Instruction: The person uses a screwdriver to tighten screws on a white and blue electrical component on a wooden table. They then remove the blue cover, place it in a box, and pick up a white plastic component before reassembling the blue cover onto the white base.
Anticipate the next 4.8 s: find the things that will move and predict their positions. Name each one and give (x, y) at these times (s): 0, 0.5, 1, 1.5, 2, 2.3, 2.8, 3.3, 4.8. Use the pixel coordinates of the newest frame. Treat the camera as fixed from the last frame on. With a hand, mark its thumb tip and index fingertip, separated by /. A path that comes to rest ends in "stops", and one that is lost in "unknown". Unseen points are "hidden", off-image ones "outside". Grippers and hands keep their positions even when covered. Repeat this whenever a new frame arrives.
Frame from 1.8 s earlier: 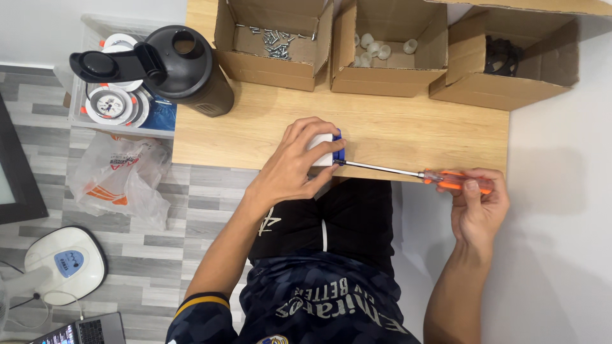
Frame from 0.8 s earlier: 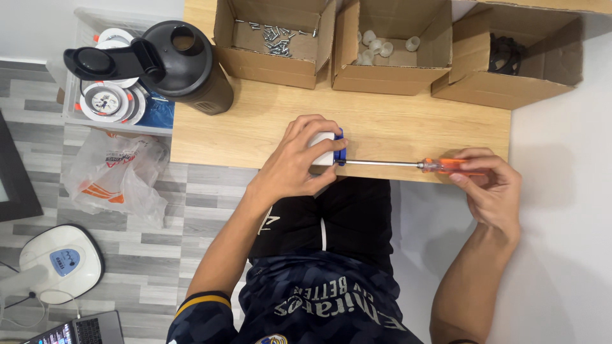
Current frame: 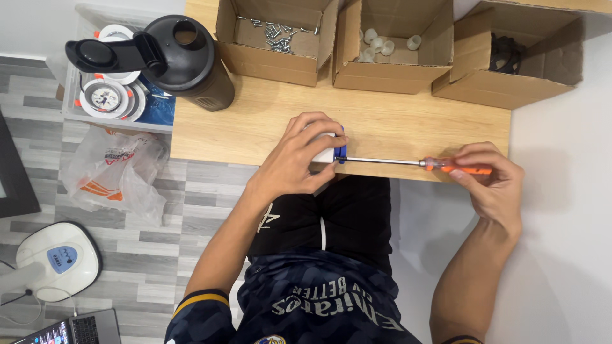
right hand: (452, 171)/(461, 163) (451, 161)/(446, 161) (438, 174)/(466, 147) (447, 175)/(465, 163) (450, 162)/(450, 163) (449, 177)/(469, 157) (449, 177)/(460, 165) (458, 159)/(444, 164) (450, 191)/(467, 189)

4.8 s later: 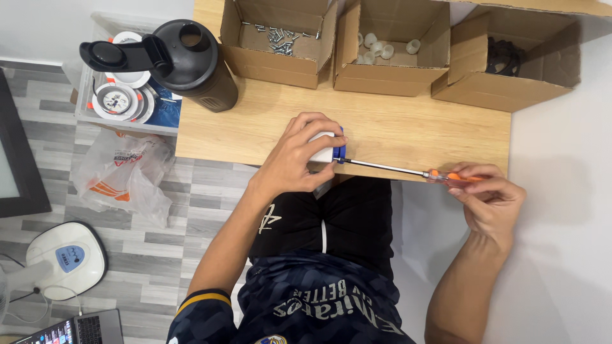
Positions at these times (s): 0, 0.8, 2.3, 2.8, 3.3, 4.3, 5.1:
orange-handled screwdriver: (422, 174) (426, 158) (409, 141) (413, 138) (417, 131) stops
white plastic socket housing: (321, 147) (321, 148) (319, 148) (319, 148) (319, 148) (314, 122) hidden
blue flip-lid socket with black back: (339, 146) (340, 150) (341, 150) (341, 150) (341, 150) (346, 143) (361, 137)
left hand: (333, 160)/(343, 145) (343, 147)/(346, 133) unknown
right hand: (451, 193)/(468, 191) (460, 180)/(479, 182) (431, 159)/(443, 153) (430, 159)/(440, 158) (434, 153)/(443, 147) (338, 164)/(352, 119) (347, 155)/(376, 111)

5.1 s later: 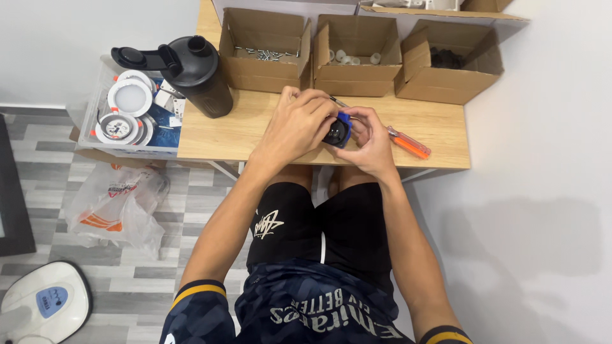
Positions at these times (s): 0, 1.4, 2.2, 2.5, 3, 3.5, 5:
orange-handled screwdriver: (387, 130) (387, 130) (387, 130) (387, 130) (401, 173) (383, 192) (380, 198)
blue flip-lid socket with black back: (337, 130) (359, 131) (345, 108) (332, 103) (331, 110) (342, 117) (340, 124)
black rubber gasket: (332, 129) (454, 47) hidden hidden hidden hidden hidden
left hand: (334, 118)/(333, 117) (466, 52)/(445, 49) (357, 126)/(343, 96) (349, 123)/(337, 97) (347, 125)/(341, 109) (347, 135)/(350, 115) (346, 142)/(348, 126)
right hand: (327, 150)/(347, 111) (337, 142)/(360, 108) (351, 131)/(370, 108) (381, 138)/(396, 118) (409, 180)/(403, 166) (391, 205)/(389, 186) (390, 210)/(385, 192)

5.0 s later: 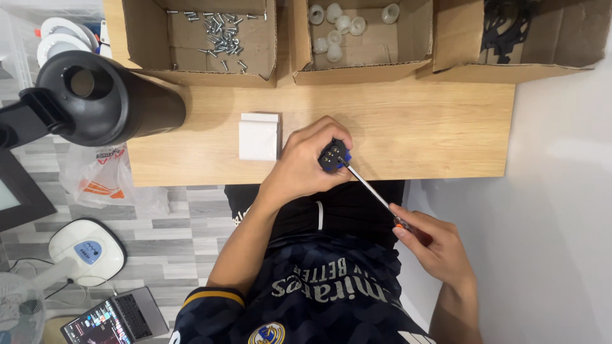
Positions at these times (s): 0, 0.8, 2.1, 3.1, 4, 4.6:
orange-handled screwdriver: (387, 206) (382, 205) (382, 209) (414, 174) (365, 143) (305, 117)
blue flip-lid socket with black back: (334, 156) (334, 159) (331, 156) (333, 145) (343, 148) (331, 141)
left hand: (345, 164)/(347, 150) (343, 165)/(345, 154) (344, 164)/(340, 150) (349, 159)/(349, 122) (320, 139)/(358, 116) (309, 119)/(352, 111)
right hand: (398, 231)/(394, 208) (389, 230)/(386, 208) (390, 233)/(387, 210) (417, 192)/(419, 177) (374, 154)/(373, 144) (348, 171)/(359, 131)

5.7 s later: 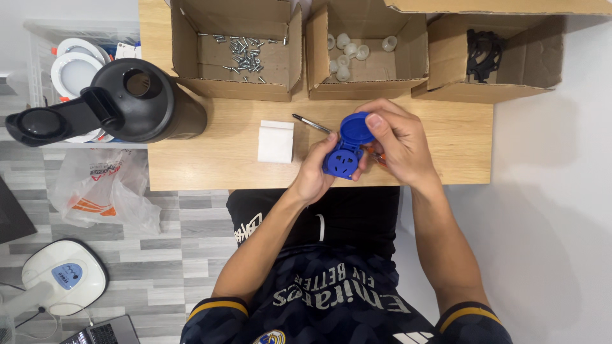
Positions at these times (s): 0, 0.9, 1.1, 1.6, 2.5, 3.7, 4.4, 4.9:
blue flip-lid socket with black back: (346, 153) (338, 155) (337, 155) (335, 151) (348, 154) (353, 175) (341, 181) (343, 177)
left hand: (335, 133)/(370, 141) (319, 126)/(356, 127) (321, 126)/(360, 133) (326, 132)/(355, 132) (326, 133)/(363, 122) (333, 186)/(358, 141) (329, 204)/(351, 145) (367, 205)/(352, 144)
right hand: (372, 112)/(360, 137) (327, 174)/(338, 135) (327, 172)/(337, 138) (320, 163)/(335, 138) (345, 169)/(362, 138) (358, 191)/(365, 152) (337, 207)/(353, 171) (366, 195)/(364, 164)

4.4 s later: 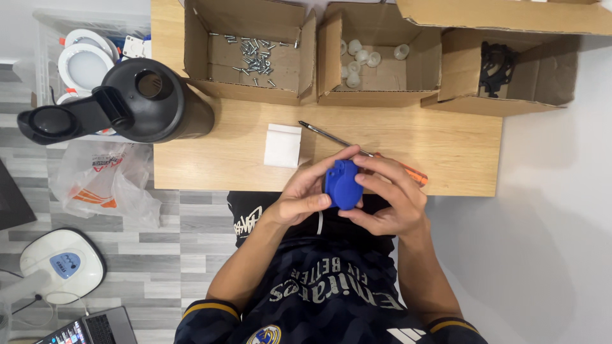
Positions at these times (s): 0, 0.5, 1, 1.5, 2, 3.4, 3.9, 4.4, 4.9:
white plastic socket housing: (283, 145) (283, 145) (283, 145) (283, 145) (283, 145) (283, 145) (283, 145) (283, 146) (310, 151)
blue flip-lid socket with black back: (343, 184) (345, 181) (350, 180) (356, 180) (351, 176) outside hidden hidden hidden
left hand: (330, 207)/(355, 149) (368, 210)/(357, 148) (368, 196)/(362, 151) (366, 209)/(368, 146) (350, 187)/(360, 147) outside (305, 104)/(303, 76) (299, 167)/(271, 126) (312, 189)/(280, 143)
right hand: (338, 210)/(356, 175) (367, 201)/(367, 169) (350, 201)/(357, 161) (358, 201)/(365, 160) (345, 190)/(364, 166) (327, 172)/(327, 167) (326, 169)/(326, 168) (319, 175)/(326, 136) (316, 177)/(334, 128)

